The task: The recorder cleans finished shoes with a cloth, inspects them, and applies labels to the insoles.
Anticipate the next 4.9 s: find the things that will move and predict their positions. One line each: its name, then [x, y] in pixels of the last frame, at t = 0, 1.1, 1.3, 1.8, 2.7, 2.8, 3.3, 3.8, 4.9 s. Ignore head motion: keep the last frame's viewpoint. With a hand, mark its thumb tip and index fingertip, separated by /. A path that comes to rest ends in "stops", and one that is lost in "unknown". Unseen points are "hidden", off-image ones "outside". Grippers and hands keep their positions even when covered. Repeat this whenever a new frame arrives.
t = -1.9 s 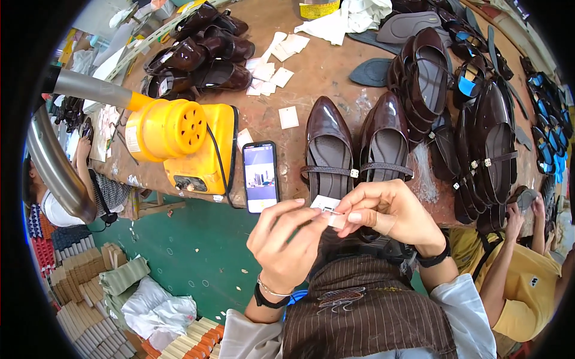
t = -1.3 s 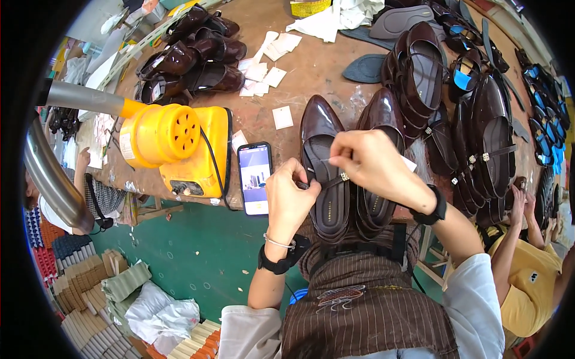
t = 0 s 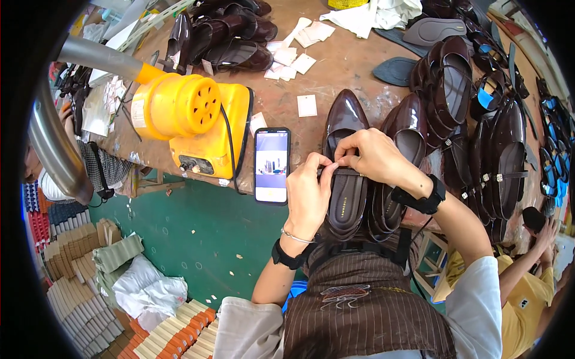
left hand: [330, 164]/[324, 163] [337, 158]/[337, 146] [341, 160]/[333, 142] [338, 164]/[326, 143] [137, 83]/[120, 82] [197, 111]/[184, 98] [314, 193]/[305, 176] [267, 194]/[248, 198] [303, 98]/[288, 90]
right hand: [346, 163]/[343, 160] [350, 153]/[349, 151] [349, 154]/[349, 150] [347, 165]/[346, 160] [437, 203]/[438, 200] [424, 199]/[425, 197] [420, 182]/[417, 178] [449, 176]/[450, 178] [464, 175]/[466, 164]

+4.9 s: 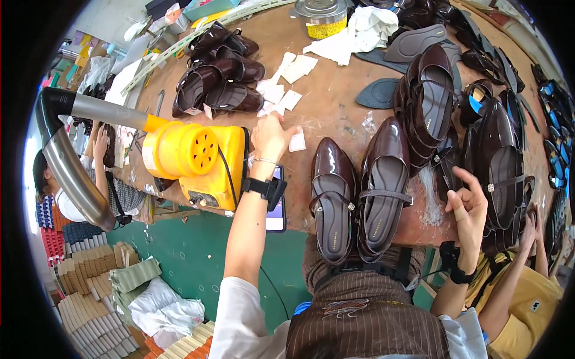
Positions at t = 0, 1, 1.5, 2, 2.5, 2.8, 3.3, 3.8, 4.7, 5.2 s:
small square paper hang tag: [296, 140] [354, 225] [346, 227] [365, 237] [456, 214] hidden hidden hidden hidden hidden
thin clear plastic tag fastener: hidden [380, 222] [359, 229] [363, 225] [366, 208] [367, 199] [369, 186] hidden hidden hidden
left hand: [294, 130]/[281, 124] [355, 226]/[355, 216] [346, 232]/[343, 224] [349, 240]/[355, 228] [373, 198]/[370, 185] [366, 198]/[362, 196] [361, 197]/[372, 162] [366, 186]/[369, 169] [286, 207]/[267, 185] [279, 215]/[251, 196]
right hand: [452, 190]/[453, 178] [397, 237]/[387, 229] [365, 235]/[369, 232] [372, 236]/[369, 225] [464, 190]/[459, 185] [390, 190]/[392, 190] [379, 194]/[380, 196] [379, 187]/[380, 190] [383, 186]/[382, 185] [384, 185]/[385, 184]

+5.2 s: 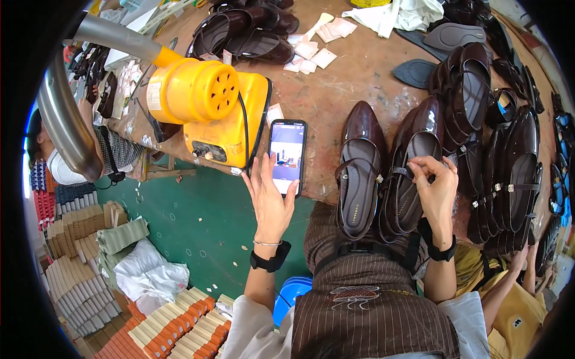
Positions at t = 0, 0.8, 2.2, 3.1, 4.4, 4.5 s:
small square paper hang tag: hidden hidden [426, 178] [413, 180] hidden hidden
glossy brown strapped shoe: [413, 167] [411, 166] [413, 167] [407, 164] [403, 175] [403, 175]
left hand: [294, 180]/[267, 155] [326, 191]/[326, 177] [415, 157]/[415, 157] [400, 163]/[401, 161] [313, 128]/[306, 117] [344, 155]/[342, 147]
right hand: [414, 164]/[414, 163] [415, 162]/[415, 161] [427, 163]/[425, 162] [416, 163]/[415, 163] [466, 148]/[466, 152] [468, 150]/[467, 154]

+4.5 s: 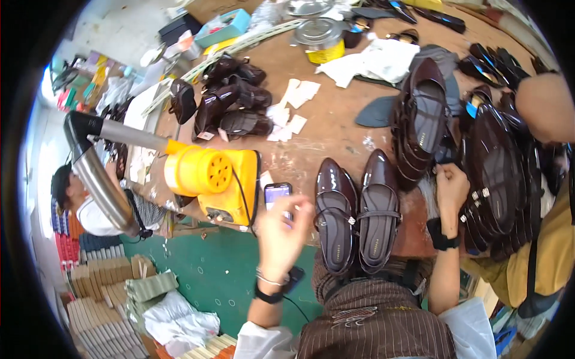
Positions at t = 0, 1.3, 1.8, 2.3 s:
small bunch of paper hang tags: hidden hidden [289, 126] [309, 160]
left hand: [306, 208]/[305, 202] [280, 166]/[270, 156] [301, 131]/[287, 114] [288, 187]/[266, 165]
right hand: [440, 166]/[441, 170] [427, 216]/[426, 215] [420, 211]/[417, 208] [416, 209]/[413, 208]

